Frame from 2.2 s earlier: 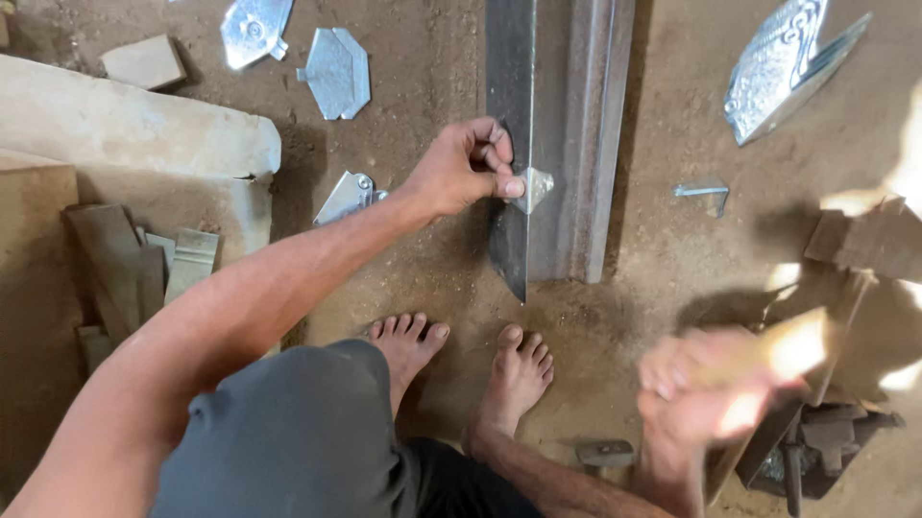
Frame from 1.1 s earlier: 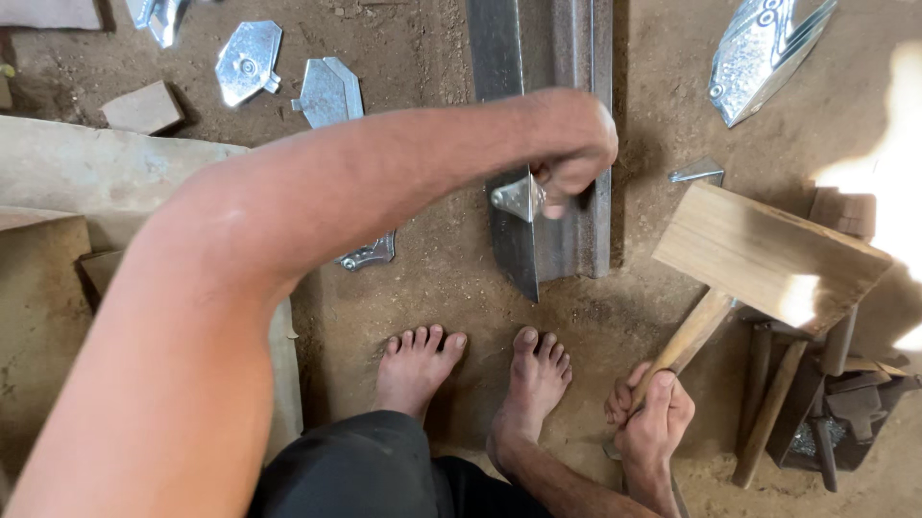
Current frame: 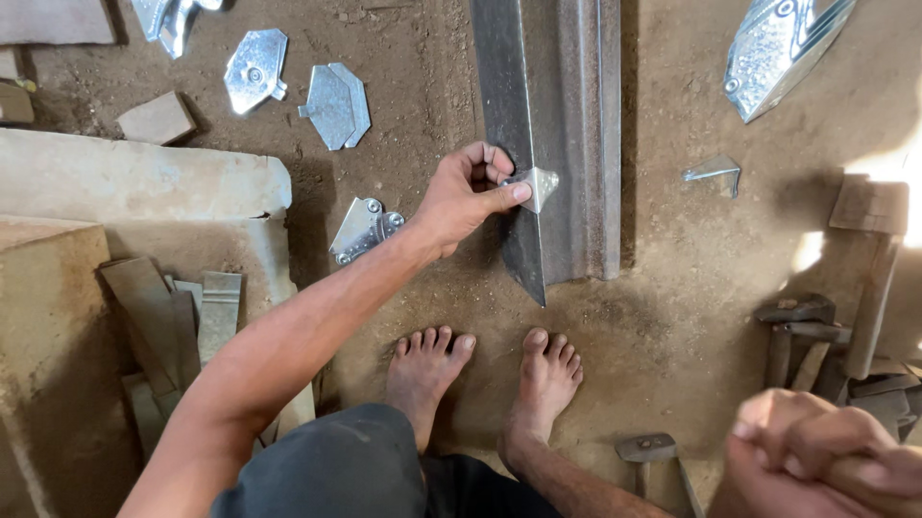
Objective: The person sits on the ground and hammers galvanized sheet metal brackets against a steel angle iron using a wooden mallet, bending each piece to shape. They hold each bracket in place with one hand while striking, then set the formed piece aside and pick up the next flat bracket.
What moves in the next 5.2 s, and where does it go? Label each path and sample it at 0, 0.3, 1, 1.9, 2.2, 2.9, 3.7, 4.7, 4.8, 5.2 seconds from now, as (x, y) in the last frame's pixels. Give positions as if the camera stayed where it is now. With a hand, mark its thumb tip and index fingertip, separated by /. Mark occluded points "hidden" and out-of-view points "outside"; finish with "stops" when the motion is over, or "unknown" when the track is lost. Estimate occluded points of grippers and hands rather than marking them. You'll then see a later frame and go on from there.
wooden mallet: (804, 301) (812, 314) (686, 190) (782, 240) (881, 396) (760, 180) (785, 261) (868, 445) (755, 250) (700, 214)
left hand: (524, 190)/(508, 172) (528, 190)/(505, 170) (526, 196)/(499, 166) (507, 158)/(507, 154) (528, 183)/(507, 155) (528, 196)/(503, 168) (553, 214)/(550, 190) (527, 197)/(502, 172) stops
right hand: (868, 487)/(810, 440) (670, 347)/(656, 345) (633, 330)/(629, 327) (662, 349)/(643, 355) (833, 414)/(761, 393) (664, 337)/(648, 340) (677, 367)/(651, 375) (833, 424)/(751, 383) (673, 335)/(643, 328) (641, 340)/(643, 347)

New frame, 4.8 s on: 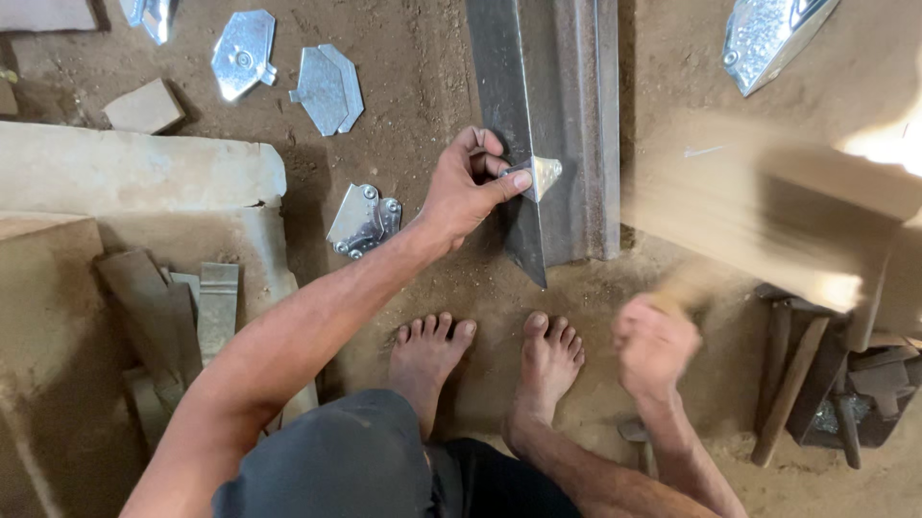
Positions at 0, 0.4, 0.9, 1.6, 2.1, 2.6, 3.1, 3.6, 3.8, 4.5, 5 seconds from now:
wooden mallet: (756, 223) (700, 191) (598, 296) (598, 296) (598, 296) (598, 296) (598, 296) (607, 288) (718, 327) (803, 423) (690, 171)
small galvanized metal bracket: (540, 176) (540, 176) (510, 326) (495, 302) (502, 314) (711, 159) stops
galvanized metal bracket with round bosses: (356, 217) (356, 217) (356, 217) (356, 217) (356, 217) (368, 214) (366, 181) (482, 150) (491, 151) (513, 163) (515, 163)
left hand: (524, 180)/(498, 156) (524, 176)/(499, 151) (501, 315)/(494, 312) (481, 298)/(478, 288) (489, 315)/(489, 307) (359, 233)/(363, 177) (366, 188)/(347, 171) (482, 171)/(456, 127) (494, 166)/(493, 136) (512, 176)/(515, 140) (515, 178)/(516, 137)
right hand: (675, 314)/(643, 309) (642, 322)/(644, 328) (507, 340)/(531, 309) (498, 304)/(503, 301) (505, 316)/(505, 291) (724, 158)/(742, 138) (641, 293)/(669, 283) (613, 367)/(632, 357) (680, 404)/(682, 379) (758, 380)/(712, 376) (668, 297)/(647, 308)

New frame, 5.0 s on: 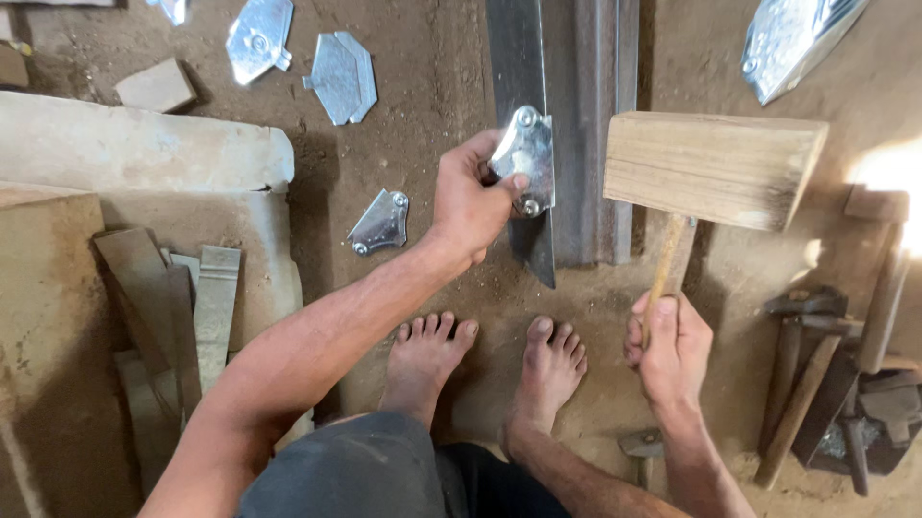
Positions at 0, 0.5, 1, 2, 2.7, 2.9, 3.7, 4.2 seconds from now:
wooden mallet: (706, 176) (769, 115) (849, 388) (680, 271) (670, 260) (715, 259) (628, 126) (793, 214)
galvanized metal bracket with round bosses: (527, 160) (530, 160) (531, 161) (570, 316) (514, 165) (535, 164) (541, 163) (542, 161)
left hand: (525, 178)/(528, 137) (527, 181)/(530, 155) (526, 184)/(528, 154) (556, 326)/(577, 311) (505, 172)/(518, 146) (522, 170)/(536, 141) (530, 168)/(543, 137) (530, 168)/(542, 135)
right hand: (675, 307)/(653, 318) (725, 269)/(682, 285) (798, 369)/(729, 349) (586, 328)/(574, 315) (628, 338)/(645, 339) (668, 375)/(683, 361) (656, 293)/(679, 293) (685, 329)/(685, 317)

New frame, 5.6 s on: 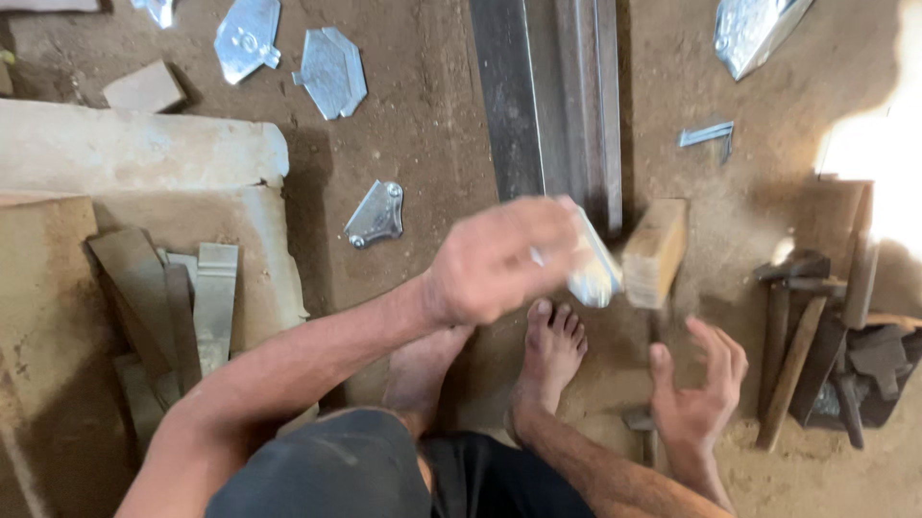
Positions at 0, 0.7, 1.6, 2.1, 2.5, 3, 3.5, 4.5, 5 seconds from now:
wooden mallet: (655, 256) (655, 256) (798, 133) (802, 202) (628, 156) (824, 188) (659, 243) (657, 248) (693, 187)
galvanized metal bracket with round bosses: (589, 259) (488, 160) (518, 153) (519, 153) (518, 150) (517, 150) (578, 233) (538, 129) (539, 127)
left hand: (543, 253)/(575, 240) (482, 172)/(490, 153) (514, 152)/(522, 132) (517, 153)/(524, 133) (519, 151)/(523, 134) (515, 154)/(520, 137) (542, 244)/(582, 202) (507, 134)/(517, 124) (508, 132)/(516, 125)
right hand: (656, 350)/(681, 327) (620, 300)/(651, 280) (714, 294)/(682, 287) (691, 303)/(662, 295) (663, 285)/(639, 296) (689, 287)/(658, 301) (642, 334)/(672, 320) (622, 319)/(639, 328) (656, 322)/(664, 315)

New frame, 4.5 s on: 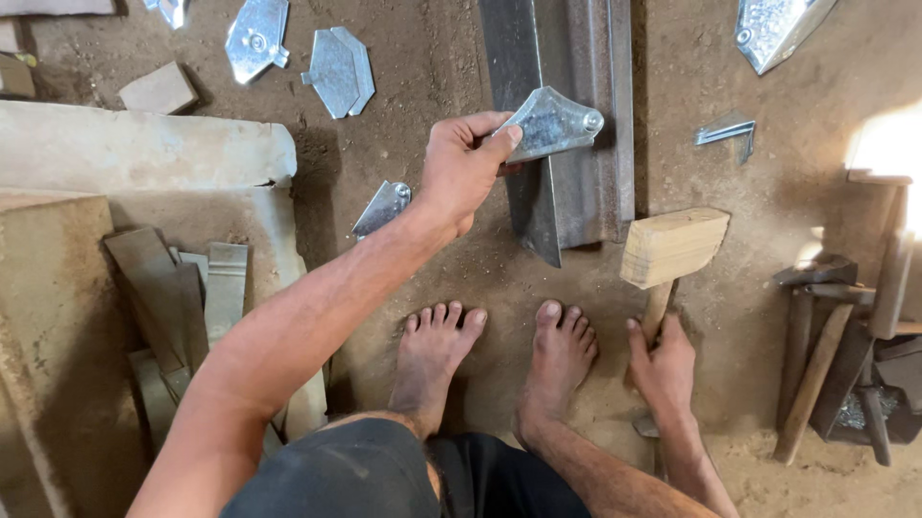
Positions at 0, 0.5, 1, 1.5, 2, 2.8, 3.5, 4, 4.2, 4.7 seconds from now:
wooden mallet: (673, 249) (709, 188) (704, 162) (775, 170) (658, 138) (861, 182) (733, 191) (886, 17) (748, 120) (806, 96)
galvanized metal bracket with round bosses: (549, 127) (550, 125) (550, 124) (556, 121) (547, 118) (565, 118) stops
left hand: (517, 132)/(528, 122) (519, 131)/(527, 123) (522, 127)/(533, 121) (526, 124)/(536, 116) (529, 123)/(539, 117) (535, 124)/(543, 117) (535, 123)/(543, 116) (532, 130)/(536, 122) (539, 121)/(544, 114) (538, 125)/(542, 119)
right hand: (635, 320)/(653, 331) (668, 326)/(677, 319) (663, 301)/(672, 293) (683, 304)/(691, 289) (656, 282)/(676, 285) (704, 268)/(697, 278) (693, 284)/(682, 289) (742, 293)/(713, 280) (709, 258)/(695, 250) (701, 272)/(693, 279)

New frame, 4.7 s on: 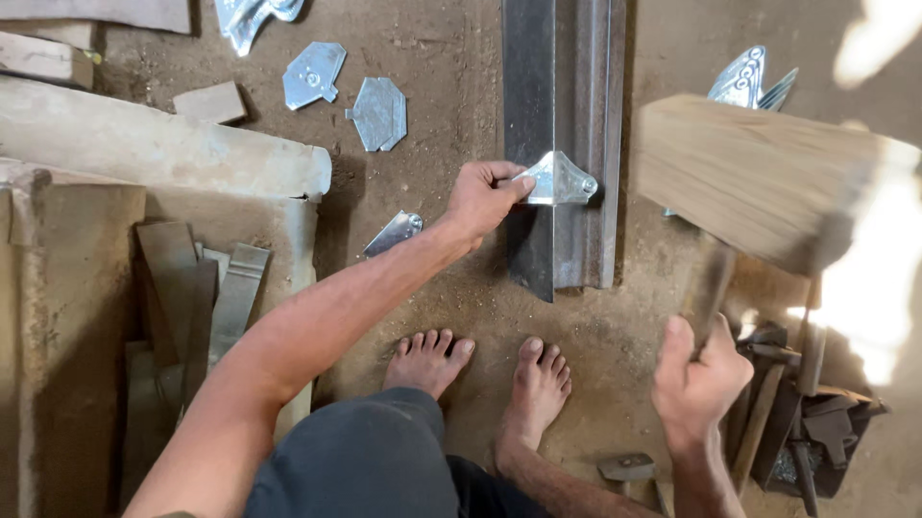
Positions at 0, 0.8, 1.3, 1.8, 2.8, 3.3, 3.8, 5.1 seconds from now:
wooden mallet: (749, 187) (688, 221) (688, 242) (682, 208) (871, 382) (706, 209) (793, 257) (868, 405)
galvanized metal bracket with round bosses: (555, 181) (554, 203) (552, 204) (555, 196) (567, 195) (565, 195) (563, 198) (537, 216)
left hand: (532, 183)/(535, 179) (537, 198)/(533, 192) (532, 204)/(536, 194) (533, 200)/(535, 182) (542, 195)/(547, 175) (542, 193)/(544, 174) (543, 198)/(537, 182) (523, 219)/(511, 202)
right hand: (665, 322)/(657, 329) (640, 342)/(627, 350) (635, 361)/(623, 371) (647, 351)/(643, 365) (711, 375)/(706, 348) (664, 353)/(666, 352) (682, 361)/(661, 367) (764, 342)/(724, 356)

